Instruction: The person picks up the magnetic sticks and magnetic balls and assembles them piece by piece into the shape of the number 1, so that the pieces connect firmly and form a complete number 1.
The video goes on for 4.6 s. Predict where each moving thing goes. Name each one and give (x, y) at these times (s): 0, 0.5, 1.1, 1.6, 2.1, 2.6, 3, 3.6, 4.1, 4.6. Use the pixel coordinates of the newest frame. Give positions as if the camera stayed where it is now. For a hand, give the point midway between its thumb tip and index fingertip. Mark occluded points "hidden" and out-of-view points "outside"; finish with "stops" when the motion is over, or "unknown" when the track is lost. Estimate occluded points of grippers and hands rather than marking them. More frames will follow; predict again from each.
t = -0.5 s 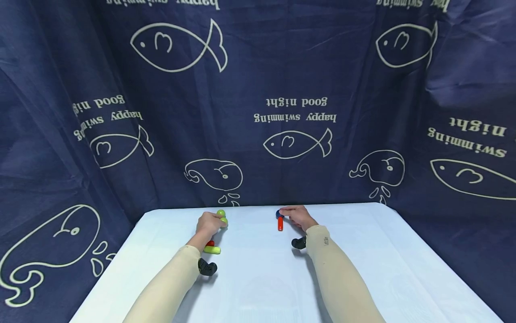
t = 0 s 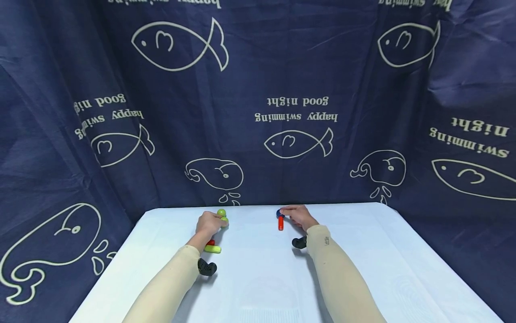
green magnetic ball: (224, 222) (227, 219) (236, 220) (243, 225) (254, 232) (256, 232) (257, 232) (259, 233) (260, 233) (267, 233)
left hand: (223, 222) (226, 219) (237, 220) (244, 226) (254, 232) (257, 234) (259, 235) (260, 236) (262, 237) (269, 238)

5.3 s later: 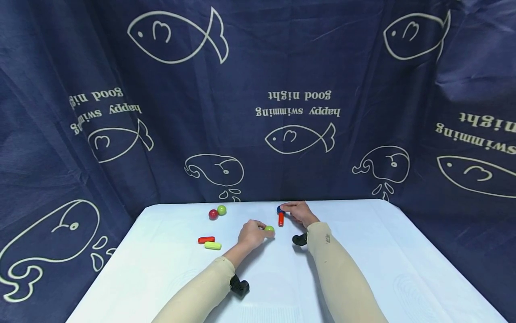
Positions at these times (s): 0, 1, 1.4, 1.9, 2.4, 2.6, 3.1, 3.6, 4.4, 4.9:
green magnetic ball: (269, 231) (275, 230) (277, 230) (280, 229) stops
left hand: (271, 234) (276, 233) (279, 233) (281, 234) stops

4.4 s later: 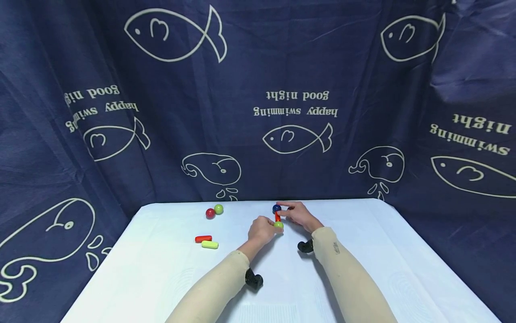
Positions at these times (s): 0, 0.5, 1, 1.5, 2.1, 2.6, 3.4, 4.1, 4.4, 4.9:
left hand: (280, 232) (280, 232) (280, 232) (275, 233) (272, 237) (261, 242) (238, 246) (222, 249) (214, 249) (207, 246)

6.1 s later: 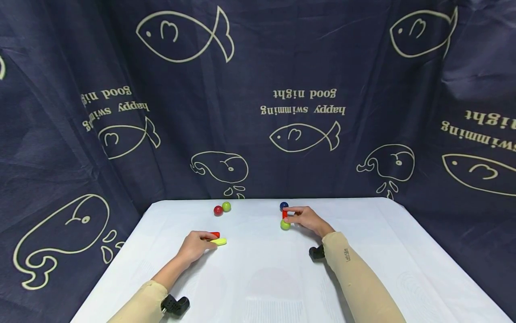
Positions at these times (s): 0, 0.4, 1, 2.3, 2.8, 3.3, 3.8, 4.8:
yellow-green magnetic stick: (218, 241) (219, 241) (220, 241) (239, 240) (249, 239) (259, 239) (267, 241) (273, 240)
left hand: (215, 245) (215, 245) (216, 246) (236, 244) (247, 243) (256, 245) (266, 246) (272, 247)

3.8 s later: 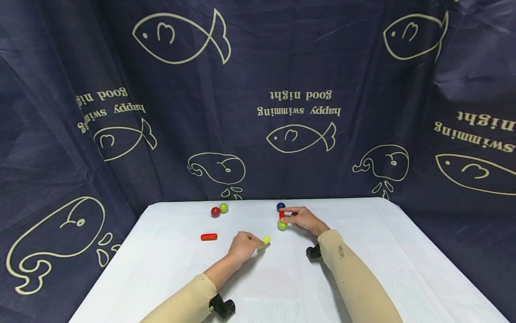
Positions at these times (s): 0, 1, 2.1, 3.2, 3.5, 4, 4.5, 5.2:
yellow-green magnetic stick: (264, 241) (271, 241) (275, 238) (279, 233) stops
left hand: (263, 247) (270, 248) (274, 244) (278, 237) stops

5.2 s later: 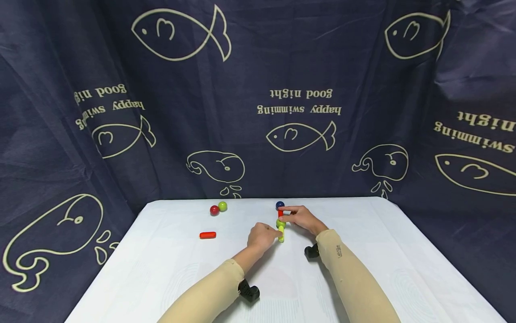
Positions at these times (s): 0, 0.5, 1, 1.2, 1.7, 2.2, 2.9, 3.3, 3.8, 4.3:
left hand: (280, 237) (275, 238) (268, 240) (266, 241) (259, 239) (244, 227) (229, 219) (222, 214) (216, 207) (212, 204)

